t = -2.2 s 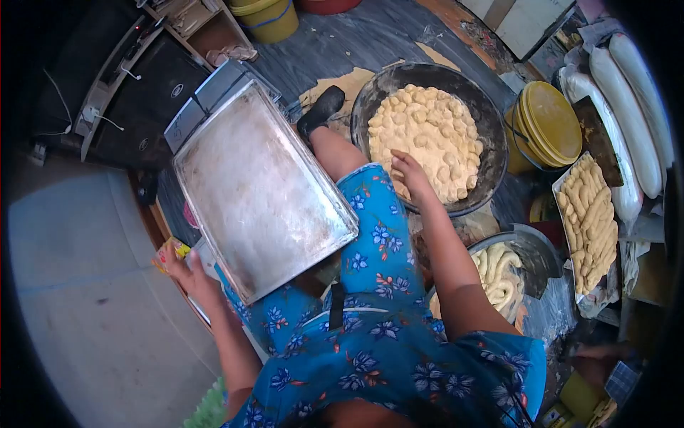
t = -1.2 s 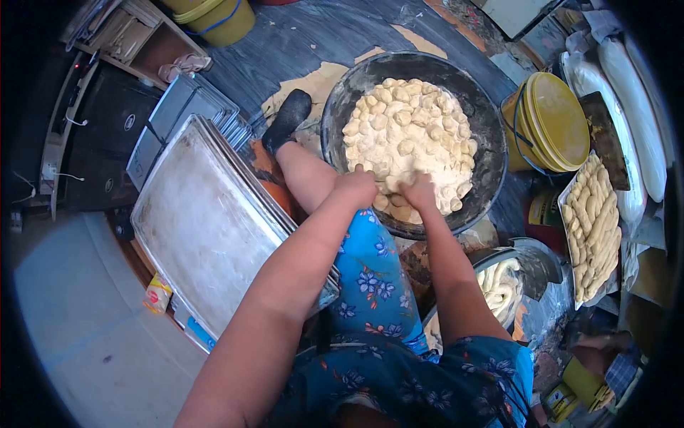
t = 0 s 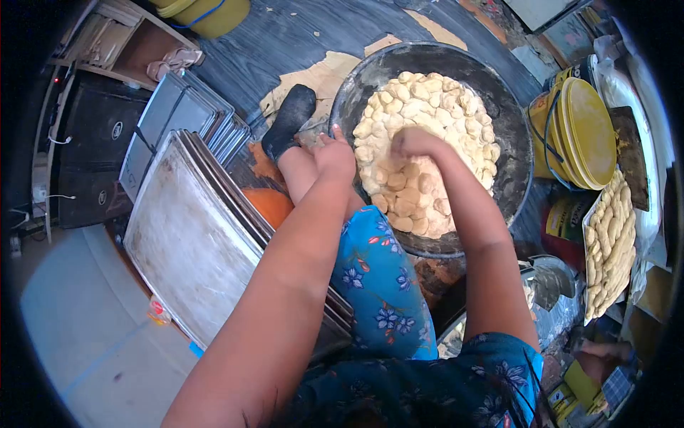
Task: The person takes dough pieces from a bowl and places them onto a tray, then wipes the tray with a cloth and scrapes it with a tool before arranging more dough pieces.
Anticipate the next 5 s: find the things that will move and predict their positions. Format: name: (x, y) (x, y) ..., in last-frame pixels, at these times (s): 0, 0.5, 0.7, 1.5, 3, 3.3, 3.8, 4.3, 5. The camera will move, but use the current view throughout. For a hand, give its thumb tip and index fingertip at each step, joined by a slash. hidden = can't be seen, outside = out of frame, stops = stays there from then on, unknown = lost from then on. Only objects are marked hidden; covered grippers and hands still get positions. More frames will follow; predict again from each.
left hand: (341, 157)/(332, 123) (351, 172)/(335, 118) (351, 172)/(336, 118) (349, 171)/(336, 118) (350, 171)/(337, 118) (351, 172)/(336, 118) (351, 172)/(337, 117) (351, 171)/(337, 118) (426, 178)/(411, 158)
right hand: (395, 154)/(394, 148) (394, 136)/(392, 125) (395, 95)/(407, 80) (398, 123)/(403, 114) (425, 171)/(430, 163) (383, 173)/(392, 156) (389, 150)/(395, 134) (399, 170)/(407, 158) (408, 220)/(412, 211)

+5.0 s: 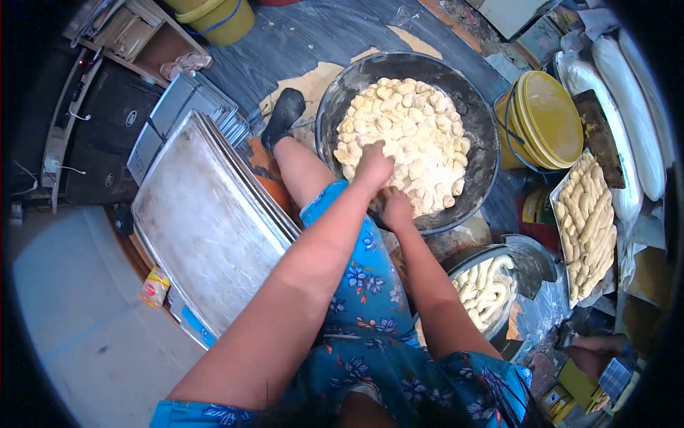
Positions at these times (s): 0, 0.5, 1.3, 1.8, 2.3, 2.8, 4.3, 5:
left hand: (393, 157)/(381, 143) (346, 137)/(339, 136) (356, 142)/(343, 135) (340, 134)/(324, 133) (344, 138)/(328, 134) (349, 137)/(333, 134) (191, 290)/(175, 271) (250, 273)/(230, 253)
right hand: (383, 200)/(386, 193) (359, 198)/(365, 180) (376, 205)/(377, 194) (332, 139)/(340, 124) (385, 185)/(391, 163) (375, 205)/(383, 183) (210, 284)/(188, 251) (407, 176)/(429, 165)

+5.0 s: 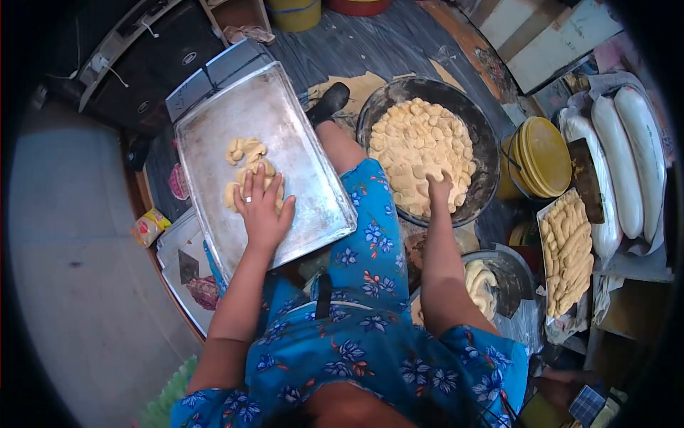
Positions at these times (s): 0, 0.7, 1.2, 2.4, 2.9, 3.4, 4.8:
round dough piece: hidden hidden (243, 229) (206, 190) (195, 139) (192, 124) (192, 129)
creased dough piece: hidden hidden hidden (226, 156) (229, 156) (199, 115) (211, 112)
left hand: (292, 199)/(280, 177) (291, 199)/(279, 180) (251, 229)/(237, 221) (207, 198)/(195, 184) (194, 142)/(186, 133) (197, 128)/(184, 119) (239, 113)/(238, 101)
right hand: (425, 174)/(443, 171) (381, 183)/(390, 172) (412, 199)/(418, 187) (273, 183)/(265, 164) (233, 157)/(219, 153) (204, 127)/(208, 117) (257, 91)/(255, 83)

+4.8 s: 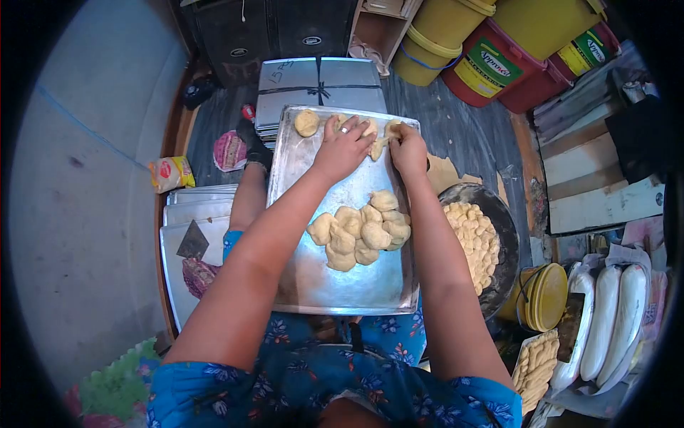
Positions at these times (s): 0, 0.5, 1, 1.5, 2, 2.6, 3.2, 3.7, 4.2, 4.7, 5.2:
folded dough piece: (391, 132) (392, 130) (385, 142) (390, 148) (333, 279) (348, 315) (341, 313) (342, 311) (340, 311) (338, 301) (340, 307)
left hand: (368, 149)/(373, 136) (374, 164)/(373, 149) (362, 189)/(363, 173) (361, 177)/(361, 163) (321, 263)/(344, 241) (336, 341)/(359, 300) (341, 326)/(348, 291) (342, 330)/(346, 284) (340, 325)/(331, 269) (334, 315)/(335, 275) (330, 323)/(316, 260)
right hand: (392, 139)/(393, 129) (388, 146)/(387, 126) (385, 141)/(396, 125) (391, 149)/(398, 138) (338, 312)/(361, 280) (375, 300)/(391, 281) (345, 326)/(353, 285) (351, 311)/(350, 294) (341, 326)/(343, 295) (350, 310)/(345, 300) (339, 328)/(339, 286)

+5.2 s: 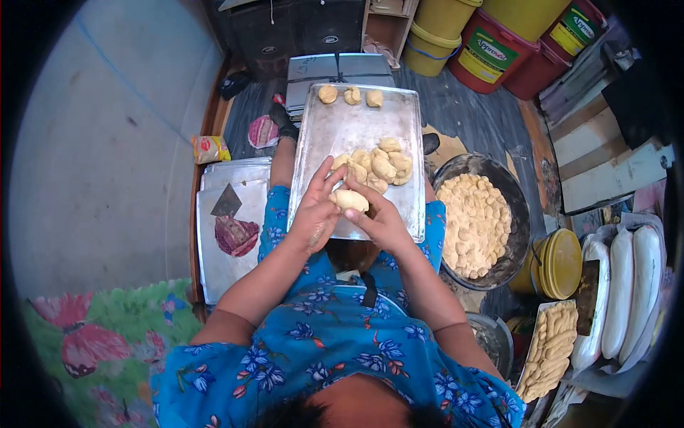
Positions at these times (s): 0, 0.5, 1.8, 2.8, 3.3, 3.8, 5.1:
folded dough piece: (349, 201) (358, 182) (398, 102) stops
dough piece: hidden hidden (338, 162) (315, 118) (322, 116) stops
round dough piece: (389, 144) (389, 144) (385, 144) (347, 118) stops
large dough piece: hidden hidden hidden (366, 140) (374, 126) stops
dough piece: hidden hidden hidden hidden (381, 149) (400, 122) (400, 126)
dough piece: hidden hidden hidden hidden (358, 172) (357, 166) (318, 144)
oval dough piece: hidden hidden (382, 166) (382, 166) (382, 166) (382, 166) (351, 148)
left hand: (340, 206)/(332, 160) (351, 188)/(349, 169) (336, 169)/(339, 150) (337, 126)/(337, 111) (370, 132)/(373, 121) (366, 163)/(366, 151) (350, 153)/(357, 142)
right hand: (347, 211)/(349, 183) (353, 191)/(358, 175) (383, 153)/(381, 139) (371, 133)/(370, 127) (383, 145)/(384, 143) (400, 126)/(403, 116) (372, 146)/(382, 138)

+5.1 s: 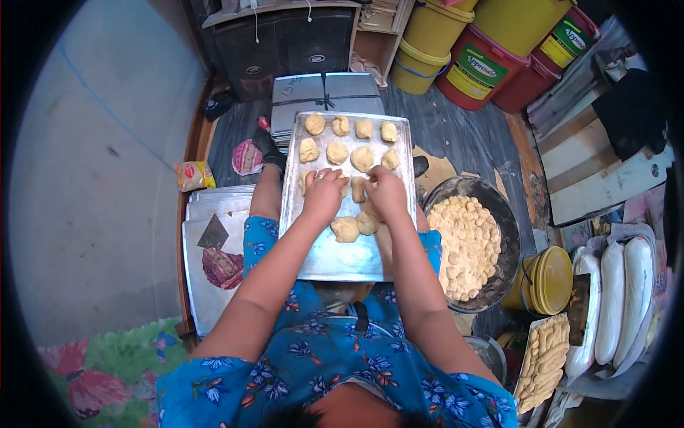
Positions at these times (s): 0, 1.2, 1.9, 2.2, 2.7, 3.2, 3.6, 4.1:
dough piece: (344, 229) (344, 229) (311, 223) (304, 226) (304, 226) (298, 223) (313, 222) (310, 214)
dough piece: (367, 223) (367, 223) (353, 228) (346, 226) (346, 222) (337, 222) stops
dough piece: hidden (390, 232) (391, 231) (384, 231) (373, 231) (361, 231) (360, 221) (359, 220)
left hand: (340, 191)/(346, 178) (311, 190)/(307, 172) (316, 231)/(310, 212) (343, 241)/(339, 218) (346, 232)/(347, 215) (336, 233)/(337, 215) (318, 234)/(317, 212) (317, 229)/(317, 212)
right hand: (363, 184)/(372, 174) (385, 239)/(391, 225) (352, 235)/(351, 224) (371, 222)/(374, 207) (384, 224)/(393, 208) (358, 236)/(361, 225) (364, 237)/(369, 216) (378, 189)/(385, 180)

